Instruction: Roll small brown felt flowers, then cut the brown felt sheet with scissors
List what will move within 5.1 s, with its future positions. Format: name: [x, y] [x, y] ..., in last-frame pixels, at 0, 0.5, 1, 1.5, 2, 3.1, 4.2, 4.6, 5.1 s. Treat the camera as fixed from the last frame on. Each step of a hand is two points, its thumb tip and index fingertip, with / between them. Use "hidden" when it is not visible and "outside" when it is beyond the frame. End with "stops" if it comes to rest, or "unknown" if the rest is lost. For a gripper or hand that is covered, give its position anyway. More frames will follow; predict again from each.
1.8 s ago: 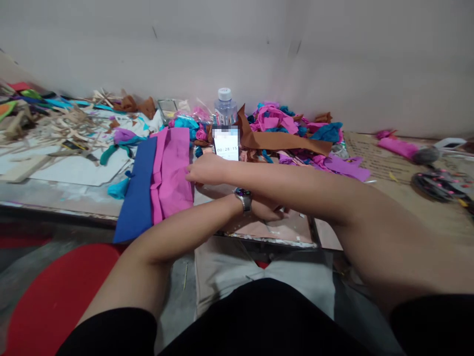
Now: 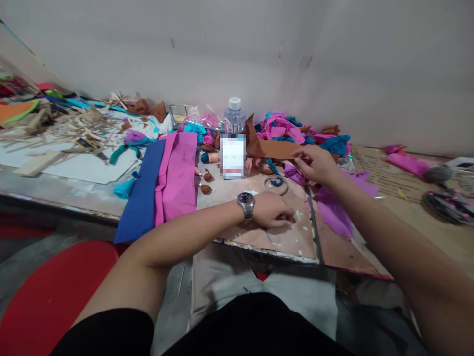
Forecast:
brown felt sheet: [278, 149] [277, 148] [321, 145] [293, 192] [283, 194] [282, 198] [293, 212] [293, 199] [285, 194]
left hand: [290, 226]/[287, 224] [290, 218]/[288, 215] [291, 190]/[283, 162] [283, 173]/[273, 152] [273, 171]/[270, 161] [279, 172]/[277, 162] [270, 178]/[274, 173] [271, 173]/[280, 165] [267, 172]/[267, 154]
right hand: [295, 161]/[290, 159] [295, 161]/[292, 155] [352, 131]/[341, 130] [302, 196]/[299, 195] [278, 208]/[274, 207] [291, 191]/[293, 185] [300, 176]/[296, 174] [312, 167]/[297, 152] [299, 166]/[294, 146]

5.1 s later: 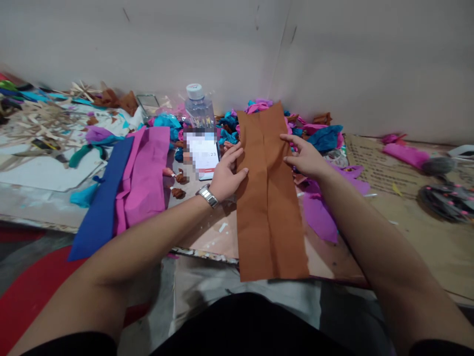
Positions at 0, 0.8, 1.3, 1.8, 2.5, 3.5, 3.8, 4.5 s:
brown felt sheet: [268, 193] [267, 181] [262, 180] [263, 181] [262, 185] [264, 181] [266, 180] [270, 181]
small pink-handled scissors: hidden hidden hidden hidden hidden [274, 192] [283, 202] [284, 263]
left hand: [247, 169]/[246, 149] [247, 173]/[255, 167] [245, 176]/[250, 151] [247, 177]/[251, 155] [250, 178]/[255, 164] [255, 183]/[259, 181] [248, 177]/[258, 175] [259, 186]/[263, 187]

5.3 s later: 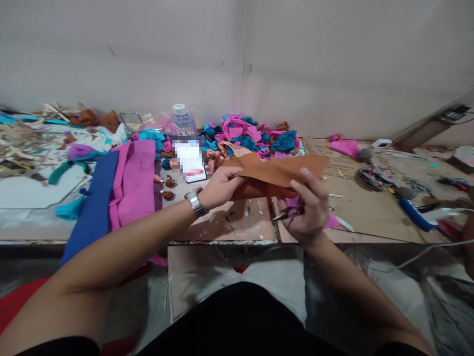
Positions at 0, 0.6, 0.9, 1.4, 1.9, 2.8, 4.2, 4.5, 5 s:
brown felt sheet: [270, 173] [280, 127] [256, 167] [250, 176] stops
small pink-handled scissors: [289, 213] outside [249, 71] [248, 105] [256, 132] [273, 195] [249, 264] [250, 259] [250, 255]
left hand: [249, 175]/[245, 186] [256, 202]/[260, 201] [246, 209]/[243, 188] [237, 207]/[227, 180] [244, 221]/[245, 200] [242, 216]/[241, 194] [237, 209]/[241, 205] stops
right hand: [279, 199]/[288, 184] [297, 16]/outside [252, 85]/[249, 73] [251, 111]/[251, 107] [250, 138]/[250, 135] [268, 198]/[263, 196] [250, 257]/[239, 255] [250, 251]/[240, 251] [251, 249]/[241, 252]

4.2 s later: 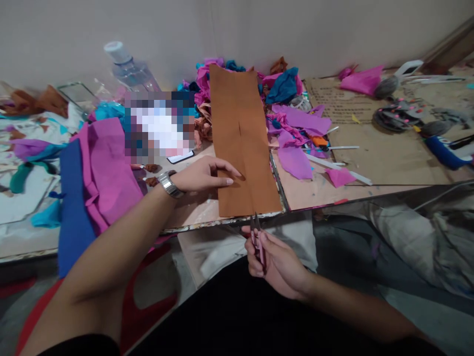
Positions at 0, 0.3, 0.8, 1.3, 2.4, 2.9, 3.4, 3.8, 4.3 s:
small pink-handled scissors: [258, 239] [258, 234] [258, 230] stops

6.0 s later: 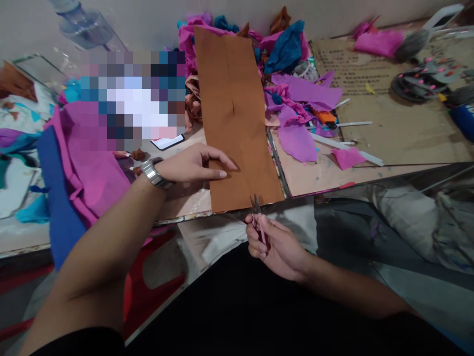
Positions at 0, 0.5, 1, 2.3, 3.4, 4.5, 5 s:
small pink-handled scissors: [259, 219] [257, 215] [256, 213] [256, 213] [255, 210] stops
right hand: [259, 214]/[248, 222] [257, 210]/[245, 217] [255, 208]/[245, 215] [256, 209]/[247, 216] [255, 203]/[253, 218] [253, 201]/[256, 215] [254, 202]/[257, 215]

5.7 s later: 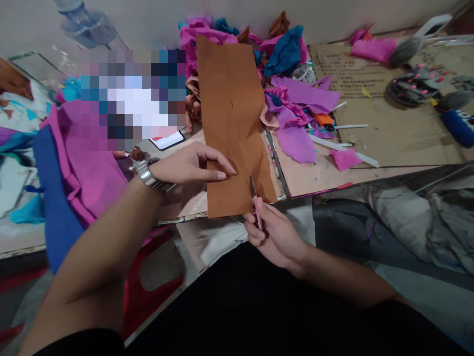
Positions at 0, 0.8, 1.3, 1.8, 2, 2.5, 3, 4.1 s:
brown felt sheet: [234, 124] [234, 124] [236, 126] [237, 126] [237, 127] [236, 127] [237, 128] [238, 139]
left hand: [229, 180]/[233, 174] [228, 179]/[233, 174] [230, 182]/[234, 176] [229, 183]/[234, 179] [229, 183]/[233, 179] [230, 183]/[234, 179] [233, 164]/[236, 157] [227, 164]/[224, 161]

